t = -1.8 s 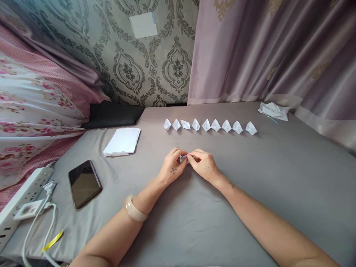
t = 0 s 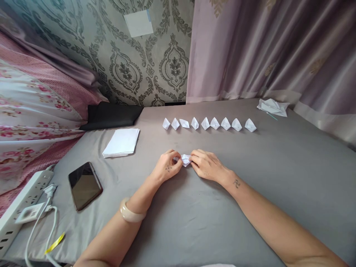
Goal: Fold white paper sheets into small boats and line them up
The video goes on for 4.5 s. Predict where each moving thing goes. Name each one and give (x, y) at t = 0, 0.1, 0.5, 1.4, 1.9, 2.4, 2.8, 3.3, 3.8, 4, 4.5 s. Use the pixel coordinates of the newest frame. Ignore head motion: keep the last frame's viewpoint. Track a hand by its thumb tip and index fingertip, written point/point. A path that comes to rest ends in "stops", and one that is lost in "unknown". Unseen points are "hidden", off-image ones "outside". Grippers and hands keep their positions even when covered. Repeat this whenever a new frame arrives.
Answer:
white folded paper boat: (186, 159) (186, 160) (186, 160) (186, 159) (185, 161) (185, 158) (183, 153) (183, 150) (183, 152) stops
left hand: (180, 160)/(182, 162) (181, 160)/(181, 162) (178, 163)/(185, 162) (185, 156)/(185, 159) (186, 162)/(185, 161) (186, 159)/(184, 158) (184, 156)/(183, 149) (182, 152)/(182, 153) (180, 146)/(183, 157) (183, 151)/(182, 159) (182, 150)/(180, 159)
right hand: (192, 163)/(190, 164) (190, 164)/(191, 164) (189, 163)/(190, 163) (189, 156)/(190, 162) (186, 161)/(186, 165) (186, 159)/(188, 163) (185, 155)/(187, 157) (185, 154)/(189, 155) (188, 152)/(186, 157) stops

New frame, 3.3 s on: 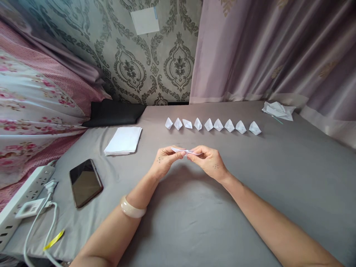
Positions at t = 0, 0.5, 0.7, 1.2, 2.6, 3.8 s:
white folded paper boat: (186, 151) (186, 153) (186, 155) (186, 155) (190, 152) (188, 161)
right hand: (189, 155)/(192, 157) (191, 153)/(189, 158) (190, 154)/(189, 159) (189, 155)/(189, 160) stops

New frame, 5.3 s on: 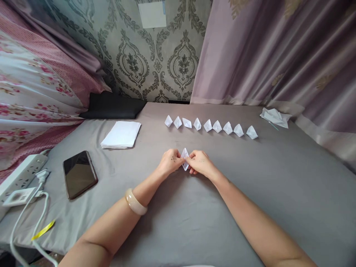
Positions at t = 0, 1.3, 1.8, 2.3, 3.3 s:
white folded paper boat: (185, 159) (198, 156) (273, 144) (268, 134) (268, 133)
left hand: (182, 160)/(181, 161) (183, 151)/(179, 155) stops
right hand: (185, 159)/(188, 160) (203, 165)/(200, 168) (274, 151)/(269, 149) (270, 140)/(266, 137) (270, 140)/(272, 135)

